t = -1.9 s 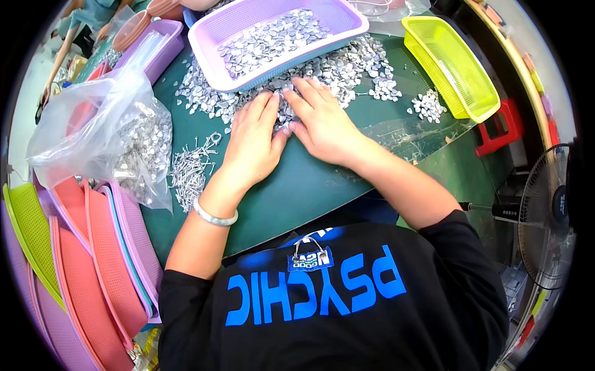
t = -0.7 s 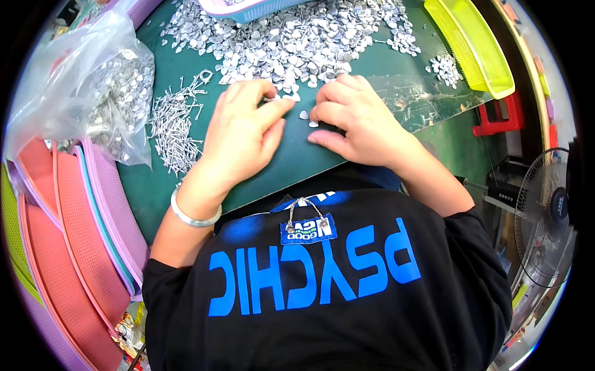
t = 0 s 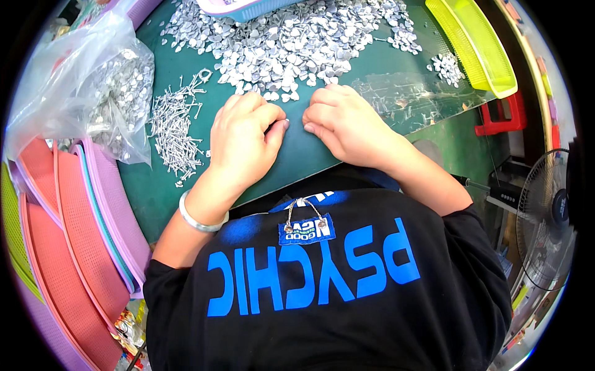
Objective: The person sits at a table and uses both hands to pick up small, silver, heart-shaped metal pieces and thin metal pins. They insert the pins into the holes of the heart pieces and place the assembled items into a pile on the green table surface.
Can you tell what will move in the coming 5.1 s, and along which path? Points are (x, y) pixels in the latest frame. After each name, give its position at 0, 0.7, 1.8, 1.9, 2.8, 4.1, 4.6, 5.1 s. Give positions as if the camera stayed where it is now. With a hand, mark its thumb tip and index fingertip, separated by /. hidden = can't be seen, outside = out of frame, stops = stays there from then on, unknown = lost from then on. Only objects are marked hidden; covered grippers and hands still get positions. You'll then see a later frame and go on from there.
silver heart-shaped metal piece: hidden (284, 97) (305, 113) (305, 113) (305, 113) (305, 113) hidden hidden
silver heart-shaped metal piece: hidden hidden hidden hidden hidden (279, 87) (264, 121) (258, 138)
left hand: (279, 121)/(278, 117) (250, 119)/(265, 108) (273, 118)/(282, 113) (263, 115)/(274, 109) (245, 130)/(243, 119) (238, 140)/(246, 134) (260, 138)/(255, 134) (242, 133)/(240, 125)
right hand: (309, 126)/(312, 120) (311, 109)/(301, 100) (306, 93)/(302, 86) (304, 93)/(299, 86) (308, 103)/(302, 99) (282, 83)/(273, 85) (275, 123)/(269, 115) (264, 119)/(260, 113)

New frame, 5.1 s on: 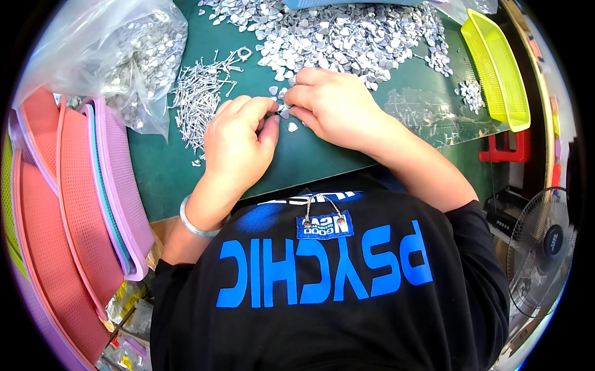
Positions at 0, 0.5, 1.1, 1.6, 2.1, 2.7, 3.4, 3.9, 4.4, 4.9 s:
thin silver metal pin: hidden hidden hidden hidden (275, 114) (231, 112) hidden hidden hidden hidden
left hand: (274, 120)/(273, 111) (281, 123)/(284, 118) (256, 123)/(263, 112) (271, 122)/(267, 118) (262, 122)/(264, 114) (221, 115)/(223, 111) (260, 117)/(263, 109) (249, 127)/(262, 115) (280, 135)/(281, 127) (269, 142)/(269, 132)
right hand: (297, 110)/(294, 103) (300, 107)/(299, 101) (307, 122)/(308, 120) (302, 118)/(302, 110) (298, 111)/(300, 108) (289, 89)/(290, 89) (277, 94)/(280, 92) (313, 111)/(311, 109) (294, 102)/(288, 95) (305, 103)/(300, 97)

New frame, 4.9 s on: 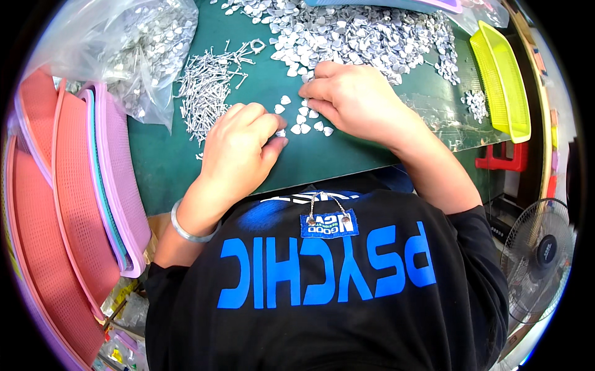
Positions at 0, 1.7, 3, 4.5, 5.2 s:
left hand: (276, 139)/(278, 128) (276, 131)/(300, 107) (288, 115)/(304, 105) (307, 111)/(306, 105) (310, 94)/(316, 91)
right hand: (316, 101)/(311, 94) (353, 132)/(342, 117) (337, 95)/(334, 91) (356, 112)/(354, 108) (345, 92)/(345, 85)

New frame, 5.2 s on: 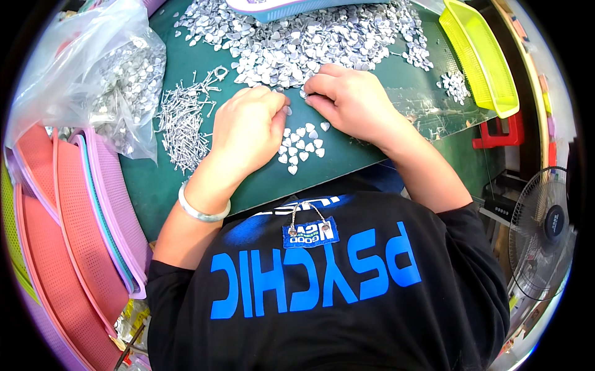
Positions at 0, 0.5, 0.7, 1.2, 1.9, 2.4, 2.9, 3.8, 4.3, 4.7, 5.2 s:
left hand: (278, 109)/(284, 105) (275, 118)/(283, 112) (299, 120)/(297, 109) (288, 120)/(287, 113) (282, 122)/(291, 111) (278, 125)/(292, 121) (279, 118)/(293, 109) (285, 107)/(299, 103) (301, 107)/(311, 99) (300, 113)/(314, 106) (286, 104)/(305, 90)
right hand: (312, 101)/(311, 94) (326, 110)/(320, 103) (320, 112)/(315, 106) (317, 114)/(316, 108) (319, 104)/(310, 95) (324, 97)/(317, 88) (316, 92)/(313, 90) (340, 101)/(333, 91) (340, 112)/(337, 107) (349, 119)/(340, 110) (347, 102)/(339, 92)

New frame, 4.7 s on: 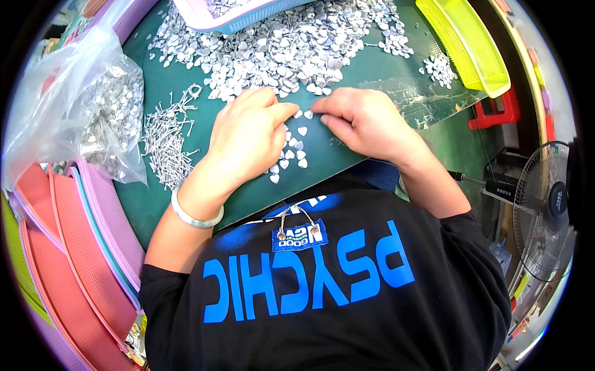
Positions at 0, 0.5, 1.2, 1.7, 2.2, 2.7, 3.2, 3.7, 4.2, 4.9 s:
left hand: (277, 121)/(290, 111) (262, 113)/(280, 97) (259, 114)/(274, 106) (261, 112)/(284, 94) (258, 117)/(277, 106) (260, 122)/(280, 111) (255, 114)/(274, 99) (262, 123)/(278, 114) (261, 121)/(281, 109) (253, 122)/(274, 109)
right hand: (328, 120)/(317, 112) (324, 103)/(315, 94) (314, 107)/(312, 103) (321, 109)/(313, 105) (310, 116)/(307, 113) (307, 105)/(300, 97) (309, 98)/(300, 89) (305, 103)/(298, 96) (301, 105)/(298, 101) (317, 94)/(304, 85)

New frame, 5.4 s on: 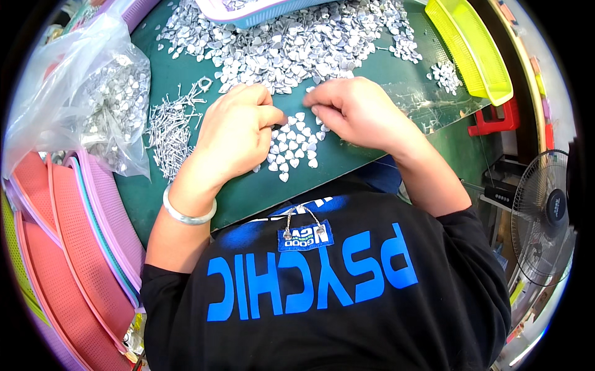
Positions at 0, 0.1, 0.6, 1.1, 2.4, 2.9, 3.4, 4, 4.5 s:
left hand: (258, 122)/(278, 116) (256, 118)/(276, 107) (256, 108)/(271, 94) (267, 106)/(270, 95) (259, 117)/(267, 112) (256, 115)/(263, 110) (250, 110)/(257, 105) (250, 123)/(261, 112) (247, 112)/(255, 100)
right hand: (319, 109)/(305, 101) (310, 101)/(297, 92) (304, 102)/(293, 91) (292, 109)/(294, 100) (302, 98)/(301, 100) (299, 103)/(299, 100) (300, 95)/(297, 92) (291, 105)/(287, 104) (319, 62)/(313, 69)

